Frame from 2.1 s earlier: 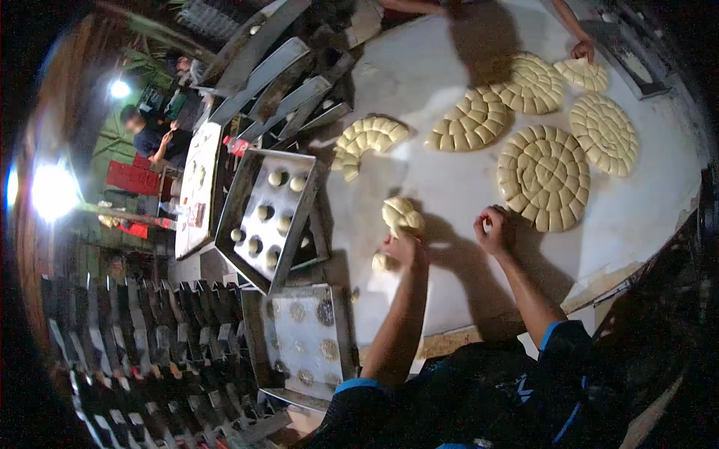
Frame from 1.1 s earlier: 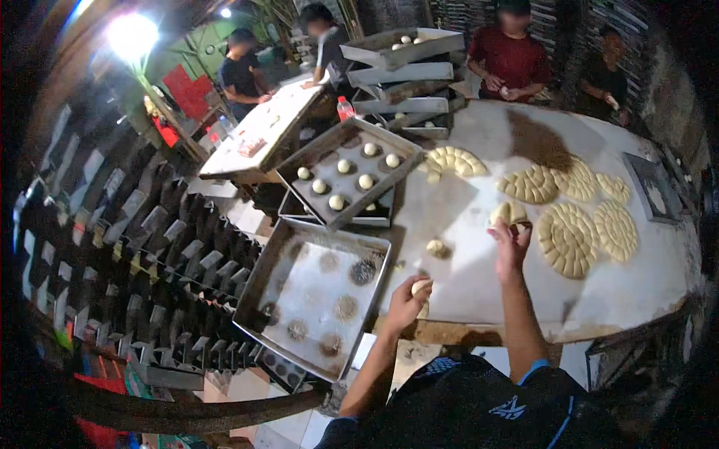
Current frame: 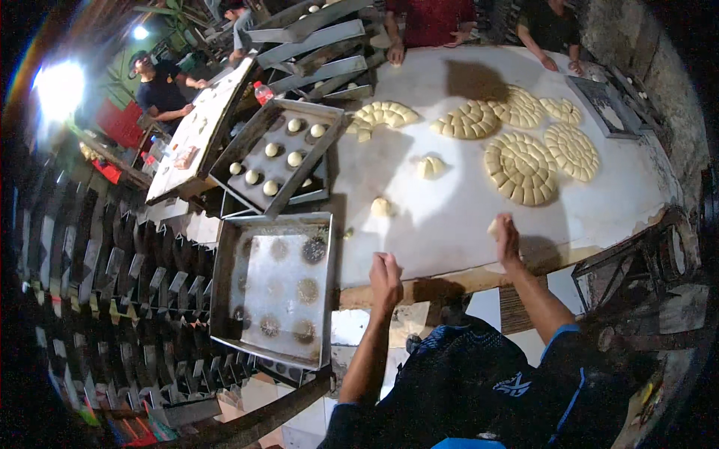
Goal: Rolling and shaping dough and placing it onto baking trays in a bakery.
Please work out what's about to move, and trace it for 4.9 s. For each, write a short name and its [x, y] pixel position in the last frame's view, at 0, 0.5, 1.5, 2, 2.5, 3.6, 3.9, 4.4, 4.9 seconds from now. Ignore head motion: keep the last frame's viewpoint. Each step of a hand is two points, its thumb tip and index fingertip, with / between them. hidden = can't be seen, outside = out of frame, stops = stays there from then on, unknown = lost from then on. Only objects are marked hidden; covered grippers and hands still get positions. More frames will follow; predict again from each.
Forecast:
pale dough piece: [494, 228] hidden hidden [470, 212] [469, 216] [402, 240] [407, 236] [417, 227] [419, 232]
left hand: [386, 257]/[384, 259] [428, 249]/[424, 240] [416, 266]/[418, 256] [403, 270]/[403, 262] [404, 259]/[403, 247] [278, 325]/[264, 319] [285, 326]/[273, 321] [347, 271]/[341, 264] [424, 248]/[405, 224]
right hand: [498, 221]/[497, 221] [455, 248]/[459, 242] [465, 240]/[465, 233] [466, 212]/[467, 209] [465, 216]/[465, 215] [404, 233]/[406, 229] [406, 204]/[407, 201] [411, 228]/[409, 231] [435, 236]/[420, 217]

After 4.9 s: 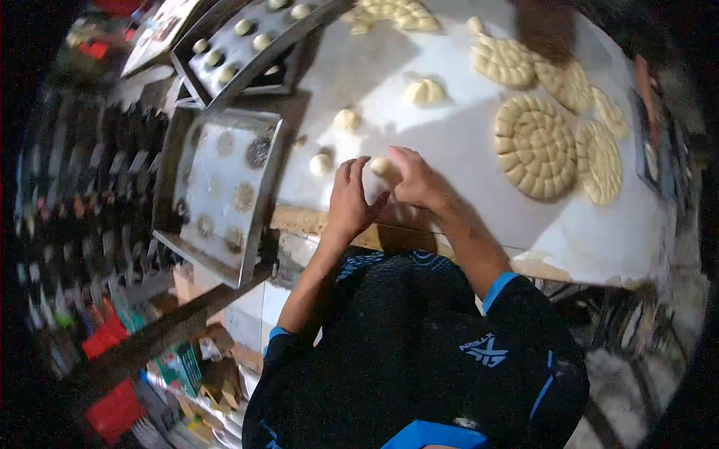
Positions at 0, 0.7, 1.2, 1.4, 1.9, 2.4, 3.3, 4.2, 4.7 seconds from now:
pale dough piece: [321, 164] [321, 164] [321, 164] [321, 164] [321, 164] [321, 164] [322, 156] [331, 160] [305, 190]
pale dough piece: [381, 167] [233, 200] [203, 232] [202, 231] [183, 179] [228, 30] [224, 21] stops
left hand: [380, 187]/[366, 155] [234, 198]/[231, 183] [208, 261]/[203, 265] [212, 258]/[206, 260] [205, 250]/[198, 251] [206, 257]/[204, 261] [206, 252]/[198, 257] [204, 254]/[194, 257] [184, 244]/[174, 248]
right hand: [400, 176]/[392, 147] [246, 198]/[243, 182] [211, 227]/[199, 226] [211, 228]/[200, 228] [188, 183]/[185, 169] [231, 37]/[228, 25] [325, 154]/[331, 143] [337, 148]/[338, 144] [306, 191]/[313, 186]

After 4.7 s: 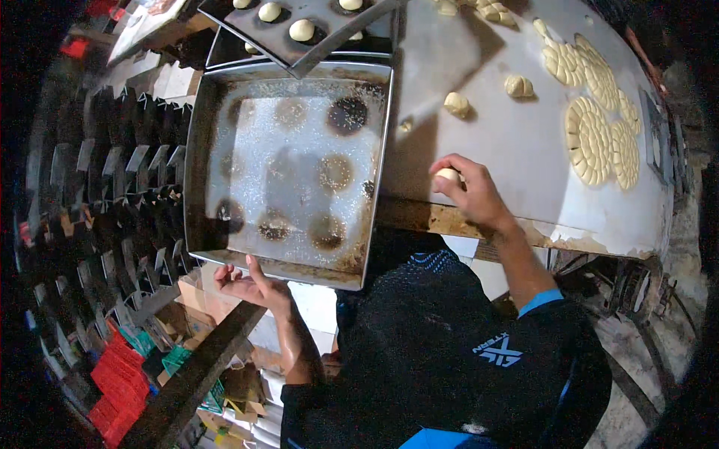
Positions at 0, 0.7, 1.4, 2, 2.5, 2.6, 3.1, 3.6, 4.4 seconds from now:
pale dough piece: [447, 177] [396, 182] [339, 190] [306, 231] [275, 225] [266, 195] outside outside outside
left hand: [247, 254]/[229, 262] [441, 187]/[448, 156] [343, 191]/[322, 172] [272, 313]/[263, 315] [265, 274]/[249, 276] [265, 258]/[246, 262] [270, 257]/[252, 266] [274, 265]/[256, 274] [273, 239]/[247, 253]
right hand: [436, 178]/[438, 172] [480, 173]/[480, 144] [357, 198]/[338, 168] [314, 233]/[296, 232] [281, 221]/[259, 214] [267, 193]/[247, 185] outside outside [452, 141]/[456, 141]

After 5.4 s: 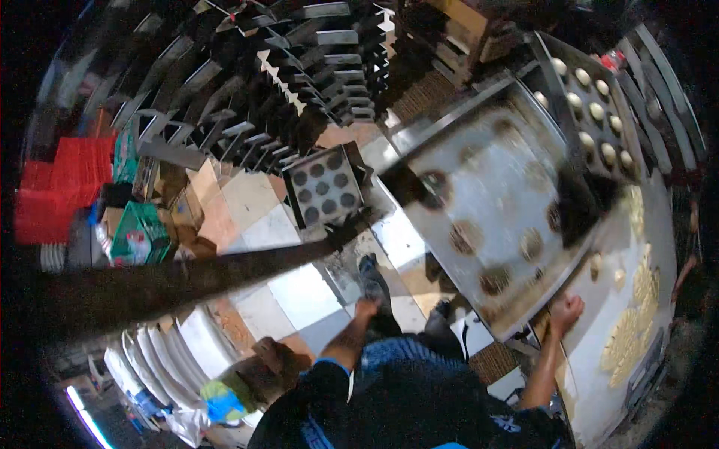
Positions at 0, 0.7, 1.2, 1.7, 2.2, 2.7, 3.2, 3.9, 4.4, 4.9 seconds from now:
pale dough piece: [619, 276] [619, 276] [619, 276] [619, 276] [619, 276] [619, 276] [619, 276] [577, 284] [532, 280] hidden
pale dough piece: [621, 282] [621, 282] [621, 282] [621, 282] [621, 282] [621, 282] [621, 282] [634, 321] [601, 335] [596, 331]
metal baking tray with nine dark circles: [324, 187] [308, 187] [310, 184] [281, 80] [533, 41] [606, 103] [614, 111] stops
left hand: [367, 299]/[363, 299] [337, 226]/[334, 230] [328, 215]/[326, 215] [298, 162]/[290, 146] [443, 100]/[442, 113] [579, 93]/[579, 102] [584, 118]/[575, 105] [604, 313]/[610, 295] [552, 288]/[549, 283] [546, 295]/[549, 287]
right hand: [560, 291]/[562, 296] [614, 328]/[617, 331] [585, 331]/[588, 334] [554, 298]/[546, 302] [582, 285]/[582, 289] [573, 281]/[576, 281] [603, 270]/[603, 271] [611, 316]/[618, 301] [591, 330]/[590, 326] [560, 330]/[567, 321]

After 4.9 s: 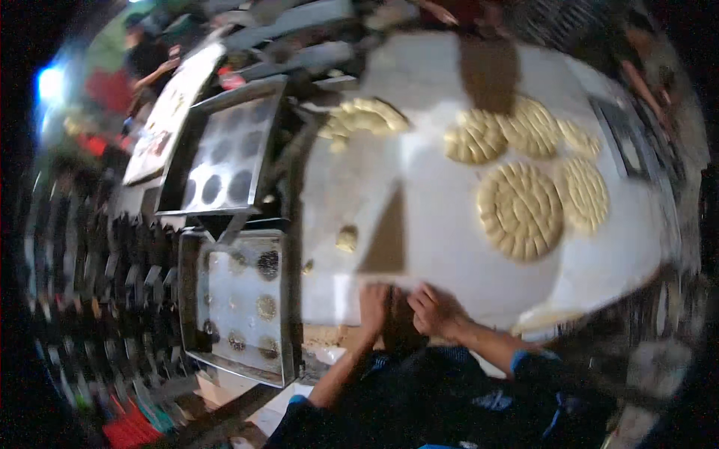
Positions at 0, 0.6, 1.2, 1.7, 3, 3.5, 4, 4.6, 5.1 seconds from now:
pale dough piece: [456, 273] [457, 269] [451, 272] [445, 274] hidden [394, 281] [405, 280] [335, 296] [274, 306]
left hand: [383, 290]/[384, 279] [361, 292]/[366, 280] [352, 261]/[355, 249] [361, 283]/[353, 268] [333, 336]/[324, 328] [360, 332]/[356, 324] [362, 323]/[363, 313] [408, 280]/[400, 266] [260, 341]/[245, 329]
right hand: [422, 305]/[421, 292] [447, 265]/[450, 260] [433, 235]/[435, 232] [443, 265]/[441, 267] [392, 261]/[396, 259] [397, 272]/[399, 270] [404, 287]/[401, 265] [431, 288]/[425, 260] [278, 315]/[269, 297]

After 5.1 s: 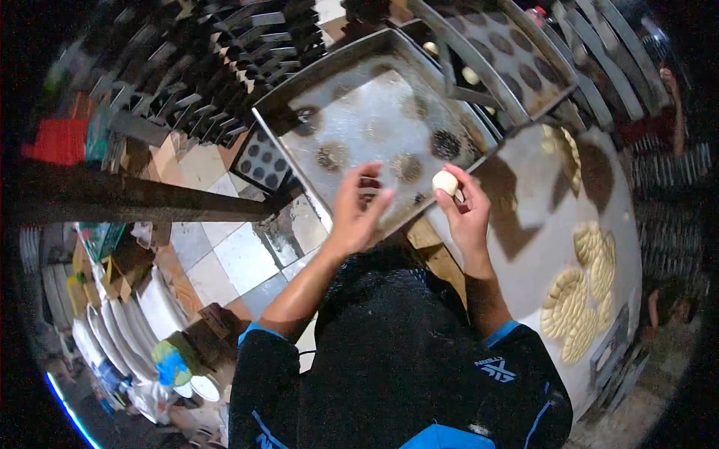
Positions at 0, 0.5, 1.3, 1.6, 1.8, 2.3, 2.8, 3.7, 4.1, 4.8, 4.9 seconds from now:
pale dough piece: [482, 229] [482, 229] [482, 229] [482, 229] [482, 229] [468, 224] [478, 235] [498, 258] [487, 243] [410, 195] [373, 208]
pale dough piece: [445, 182] [329, 166] [497, 97] [522, 81] [500, 82] [510, 81] stops
left hand: [392, 193]/[378, 164] [270, 236]/[265, 235] [280, 276]/[280, 279] [267, 260]/[266, 260] [274, 259]/[273, 258] [295, 289]/[291, 284] [309, 285]/[305, 278] [421, 270]/[418, 262] [473, 251]/[486, 227] [346, 184]/[336, 157] [275, 179]/[268, 165]
right hand: [436, 191]/[444, 169] [335, 167]/[324, 157] [477, 104]/[489, 86] [516, 82]/[521, 73] [509, 93]/[511, 75] [461, 227]/[475, 217] [471, 235]/[476, 233] [490, 253]/[494, 244] [489, 283]/[507, 265] [413, 208]/[416, 182] [382, 217]/[375, 195]

